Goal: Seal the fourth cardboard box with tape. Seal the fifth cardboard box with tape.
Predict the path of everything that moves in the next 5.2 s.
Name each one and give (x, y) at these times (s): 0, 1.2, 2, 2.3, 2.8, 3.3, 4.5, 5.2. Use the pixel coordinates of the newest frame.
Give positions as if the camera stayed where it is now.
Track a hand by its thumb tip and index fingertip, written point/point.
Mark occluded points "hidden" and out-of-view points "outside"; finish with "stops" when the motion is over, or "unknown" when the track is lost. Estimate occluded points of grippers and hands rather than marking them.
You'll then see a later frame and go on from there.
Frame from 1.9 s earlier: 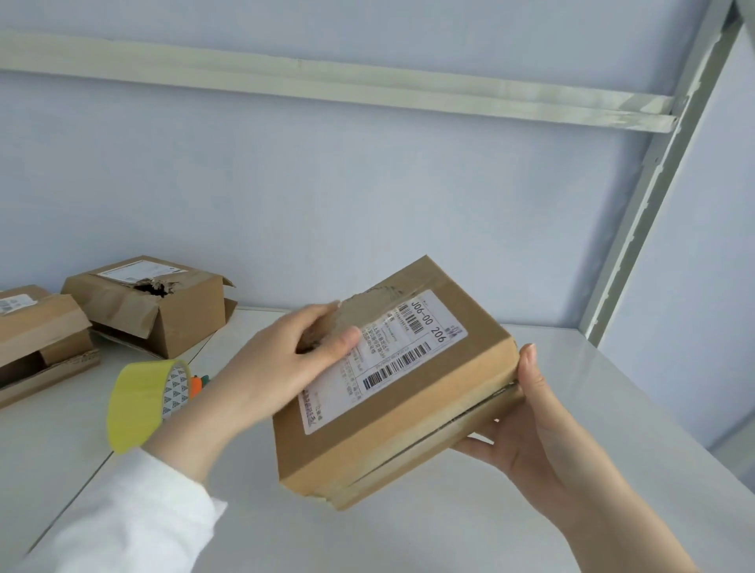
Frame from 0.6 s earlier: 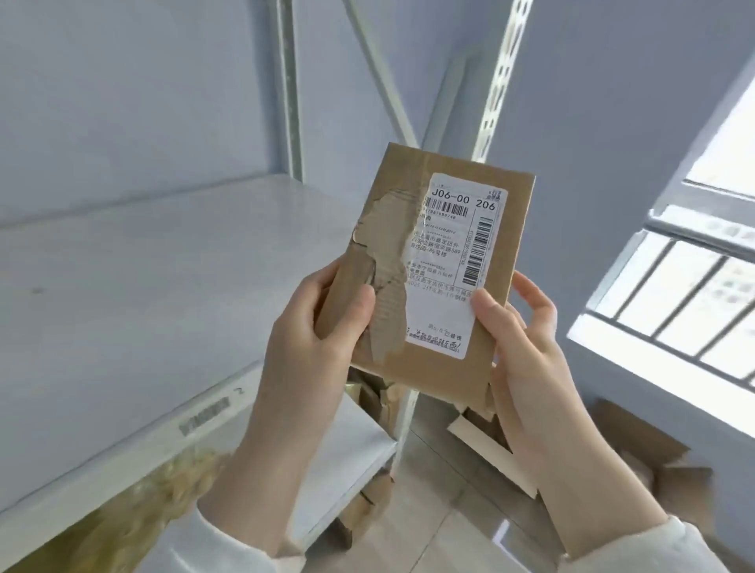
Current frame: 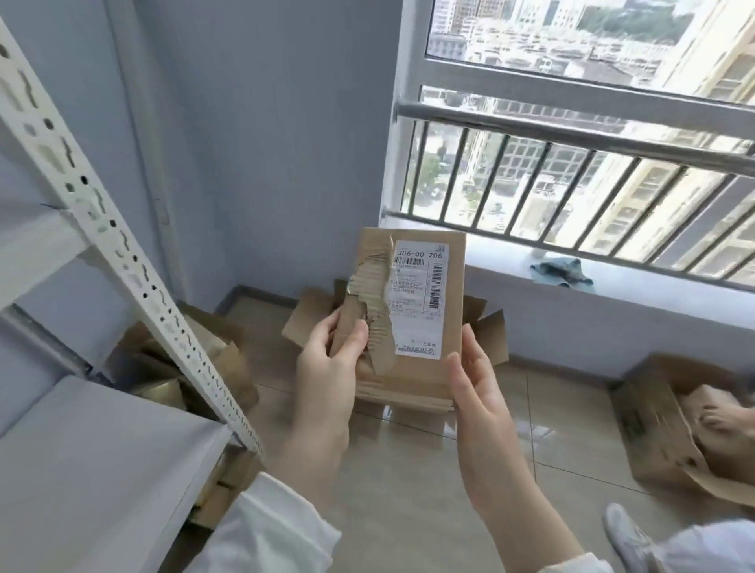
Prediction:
taped cardboard box labeled J06-00 206: (403, 313) (372, 249) (358, 306) (356, 304) (357, 301) (357, 301) hidden hidden
left hand: (364, 319)/(356, 305) (353, 265)/(354, 261) (346, 321)/(346, 316) (343, 318)/(344, 313) (342, 307)/(338, 306) (348, 265)/(345, 265) outside unknown
right hand: (440, 350)/(459, 316) (385, 274)/(391, 271) (366, 322)/(371, 321) (363, 319)/(368, 318) (368, 314)/(377, 317) (364, 256)/(369, 261) (71, 179)/(62, 171) unknown

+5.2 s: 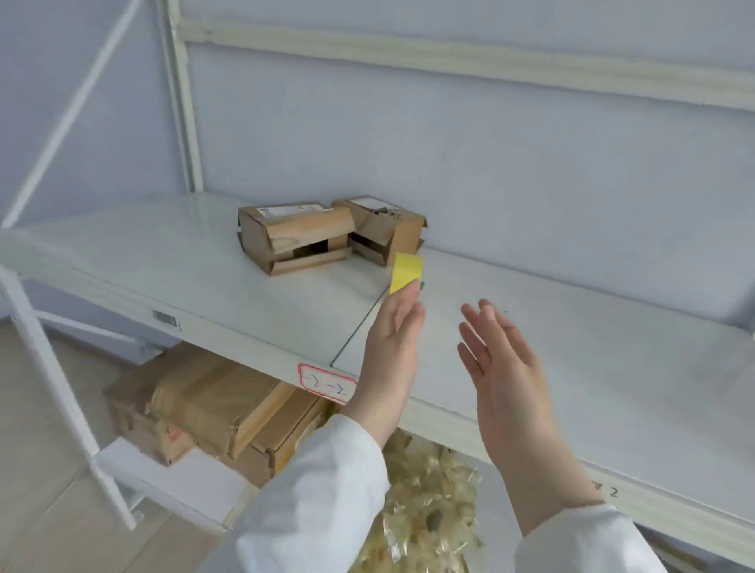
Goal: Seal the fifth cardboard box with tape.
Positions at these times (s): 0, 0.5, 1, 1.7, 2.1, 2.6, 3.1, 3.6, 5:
torn cardboard box labeled T098: (295, 236) (295, 236) (295, 236) (280, 223) (329, 166) (581, 306) (584, 357) (577, 356) (583, 351)
left hand: (420, 300)/(424, 277) (297, 220)/(295, 207) (251, 186)/(253, 191) (255, 199)/(259, 205) (292, 148)/(304, 145) (563, 282)/(528, 262) (568, 308)/(537, 300) (558, 302)/(529, 283) (621, 290)/(613, 308)
right hand: (480, 311)/(478, 301) (349, 232)/(358, 259) (302, 209)/(321, 240) (280, 209)/(305, 218) (343, 162)/(372, 160) (639, 290)/(638, 288) (631, 344)/(624, 336) (614, 315)/(595, 317) (616, 306)/(608, 300)

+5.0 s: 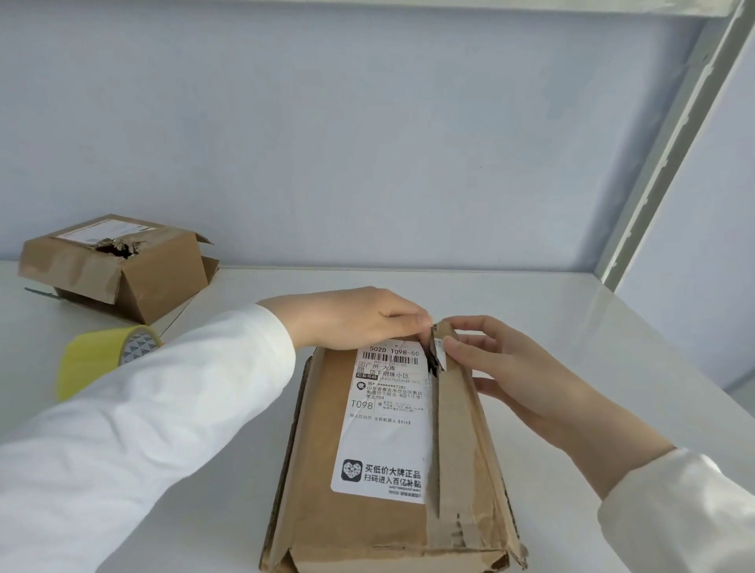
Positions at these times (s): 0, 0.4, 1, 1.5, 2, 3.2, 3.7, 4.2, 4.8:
torn cardboard box labeled T098: (393, 449) (393, 449) (393, 449) (393, 449) (393, 449) (393, 449) (386, 443) (380, 438) (376, 452)
left hand: (439, 320)/(433, 352) (433, 337)/(452, 325) (438, 345)/(456, 335) (433, 355)/(433, 357) (465, 348)/(456, 379) (359, 307)/(350, 271) unknown
right hand: (438, 345)/(434, 329) (445, 341)/(443, 329) (441, 336)/(445, 327) (455, 345)/(463, 306) (436, 376)/(444, 325) (444, 370)/(454, 333) unknown

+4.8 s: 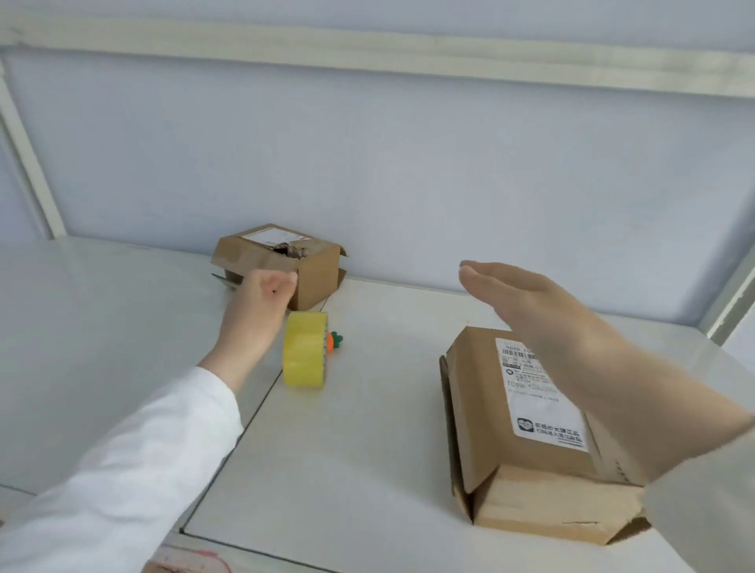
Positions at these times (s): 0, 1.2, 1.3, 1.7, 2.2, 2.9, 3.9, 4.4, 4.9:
yellow roll of packing tape: (306, 348) (311, 391) (338, 368) (567, 346) (710, 351) (609, 353) (712, 363) (748, 453) hidden
orange carrot-shaped cutter: (332, 343) (333, 317) (361, 289) (627, 246) outside (673, 484) stops
left hand: (293, 273)/(288, 275) (316, 323)/(304, 333) (343, 296)/(329, 310) (596, 249)/(566, 279) (749, 235)/(715, 272) (611, 269)/(594, 279) (698, 84)/(704, 82) outside unknown
right hand: (462, 263)/(453, 250) (326, 315)/(318, 296) (354, 287)/(348, 265) (622, 245)/(650, 212) outside (691, 374)/(650, 366) outside/(707, 369) outside/(734, 434) unknown

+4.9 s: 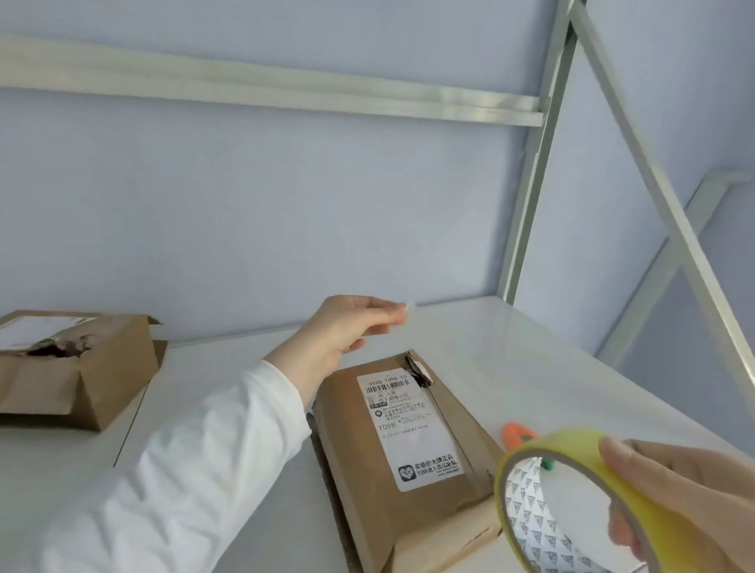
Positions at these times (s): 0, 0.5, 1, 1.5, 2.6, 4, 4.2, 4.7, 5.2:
torn cardboard box labeled T098: (407, 461) (407, 461) (407, 461) (407, 461) (407, 461) (364, 385) stops
yellow roll of packing tape: hidden hidden hidden (562, 563) (565, 566) (451, 468) (457, 488) (470, 446) (478, 467)

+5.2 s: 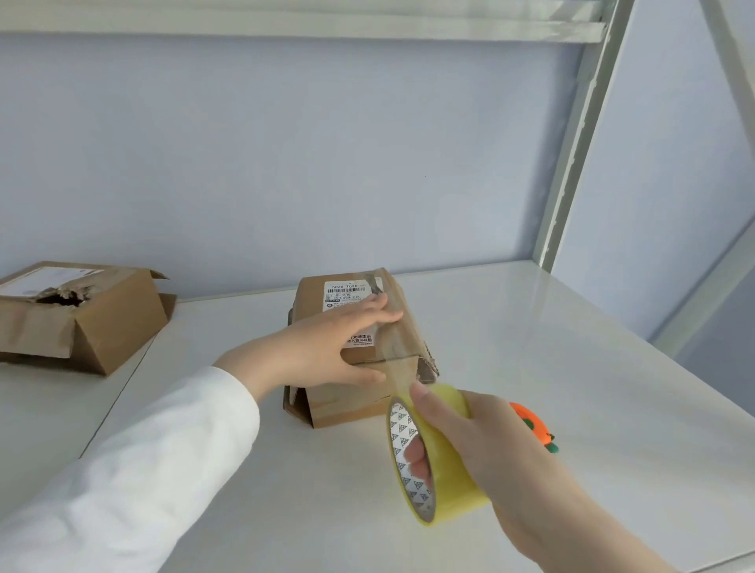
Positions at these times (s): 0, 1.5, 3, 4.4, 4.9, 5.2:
torn cardboard box labeled T098: (356, 346) (354, 347) (349, 348) (354, 366) stops
yellow roll of packing tape: (439, 454) (420, 456) (425, 465) (420, 470) (421, 490) (421, 489)
orange carrot-shaped cutter: (533, 426) (533, 426) (533, 426) (507, 369) (431, 355) (423, 383)
left hand: (391, 378)/(411, 308) (393, 376)/(372, 266) (373, 385)/(382, 295) (417, 405)/(387, 402) (428, 410)/(411, 407) (420, 414)/(410, 410)
right hand: (413, 381)/(409, 427) (394, 387)/(392, 427) (398, 396)/(397, 437) (509, 359)/(485, 357) (429, 355)/(413, 322) (406, 387)/(402, 375)

